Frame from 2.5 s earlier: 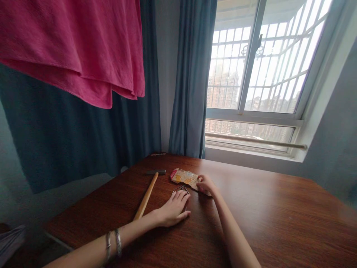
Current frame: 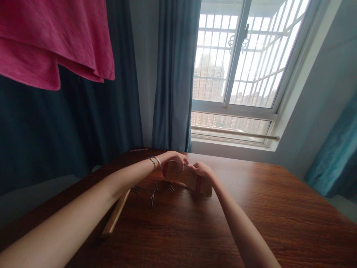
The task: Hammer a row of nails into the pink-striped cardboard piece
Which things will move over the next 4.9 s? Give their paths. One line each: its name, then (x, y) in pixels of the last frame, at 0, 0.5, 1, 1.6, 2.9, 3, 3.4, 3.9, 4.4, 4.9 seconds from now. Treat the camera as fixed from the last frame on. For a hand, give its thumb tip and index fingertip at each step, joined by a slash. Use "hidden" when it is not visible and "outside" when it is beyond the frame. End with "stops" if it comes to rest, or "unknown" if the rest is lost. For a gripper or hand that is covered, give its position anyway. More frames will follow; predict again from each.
pink-striped cardboard piece: (187, 179) (213, 190) (219, 204) (214, 201) (211, 200) stops
wooden-handled hammer: (120, 205) (120, 205) (120, 205) (120, 205) (120, 205) (120, 205) (114, 211) (118, 207) (122, 203) (120, 203)
thin metal nail: hidden (206, 179) (210, 188) (206, 186) hidden hidden hidden hidden hidden hidden
right hand: (189, 170)/(193, 172) (218, 183)/(217, 182) (222, 197)/(219, 194) (217, 194)/(214, 189) (224, 193)/(222, 191) (225, 192)/(222, 189) (224, 195)/(221, 192) stops

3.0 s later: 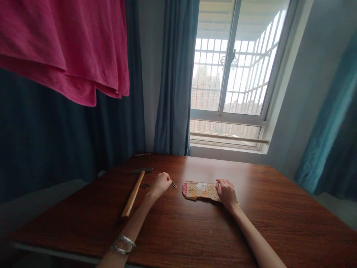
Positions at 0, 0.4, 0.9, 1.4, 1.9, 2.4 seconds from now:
left hand: (169, 180)/(170, 183) (142, 185)/(142, 182) (145, 186)/(144, 183) (144, 188)/(146, 185) (175, 181)/(173, 184) (197, 182)/(198, 182)

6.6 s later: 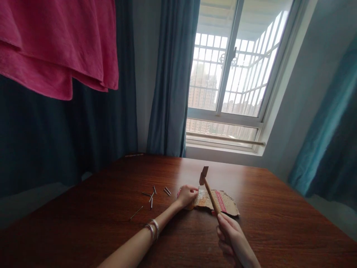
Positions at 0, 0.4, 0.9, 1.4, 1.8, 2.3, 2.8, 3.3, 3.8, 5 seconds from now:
wooden-handled hammer: (214, 205) (213, 205) (213, 205) (217, 204) (227, 204) (220, 202) (215, 202) stops
right hand: (218, 214)/(214, 217) (216, 213)/(213, 219) (215, 214)/(216, 224) (221, 213)/(219, 221) (228, 208)/(223, 210) (223, 206)/(222, 214) (217, 205)/(219, 215) stops

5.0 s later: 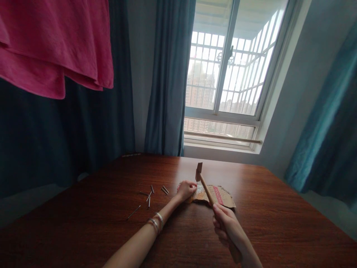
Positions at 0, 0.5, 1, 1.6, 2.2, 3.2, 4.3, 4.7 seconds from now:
wooden-handled hammer: (211, 201) (212, 201) (212, 200) (212, 201) (249, 205) (250, 211) (250, 214) (250, 214)
left hand: (196, 188)/(196, 186) (197, 187)/(197, 187) (197, 187)/(197, 188) (197, 187)/(197, 188) (193, 183)/(195, 181) (190, 182)/(193, 180) (191, 183)/(195, 182) (180, 187)/(181, 188)
right hand: (213, 203)/(215, 213) (214, 203)/(215, 212) (214, 203)/(215, 212) (215, 204)/(215, 212) (247, 209)/(246, 209) (251, 215)/(252, 215) (202, 198)/(205, 186) (202, 198)/(205, 187)

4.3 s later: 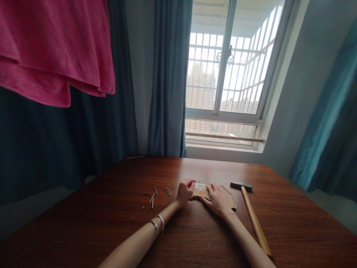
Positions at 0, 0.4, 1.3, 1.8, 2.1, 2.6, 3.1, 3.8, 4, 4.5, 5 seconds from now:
thin metal nail: (138, 213) (141, 210) (147, 205) (186, 198) (198, 198) (206, 182) (202, 180) (200, 184) stops
left hand: (193, 184)/(197, 183) (182, 188)/(183, 189) (142, 207)/(144, 208) (181, 194)/(180, 196) (193, 202)/(195, 203) (196, 187)/(198, 185) (198, 183)/(198, 183) (198, 184)/(199, 184) (199, 185)/(200, 182) (201, 183)/(201, 182) (201, 182)/(201, 182)
right hand: (204, 198)/(207, 187) (204, 198)/(207, 187) (206, 197)/(208, 187) (198, 194)/(195, 200) (199, 194)/(198, 196) (206, 183)/(204, 184) (204, 178)/(202, 180) (202, 182)/(200, 183) stops

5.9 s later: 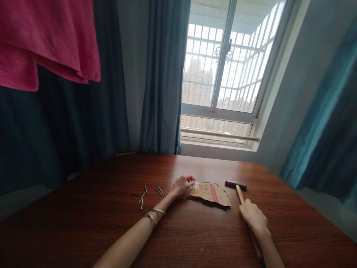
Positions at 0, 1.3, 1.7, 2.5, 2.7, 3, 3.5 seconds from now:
wooden-handled hammer: (248, 214) (222, 194) (220, 197) (212, 200) stops
right hand: (242, 205)/(245, 209) (217, 186)/(214, 183) (215, 190)/(215, 192) (210, 193)/(210, 200) (208, 194)/(208, 201) (209, 195)/(208, 201) (209, 195)/(207, 198)

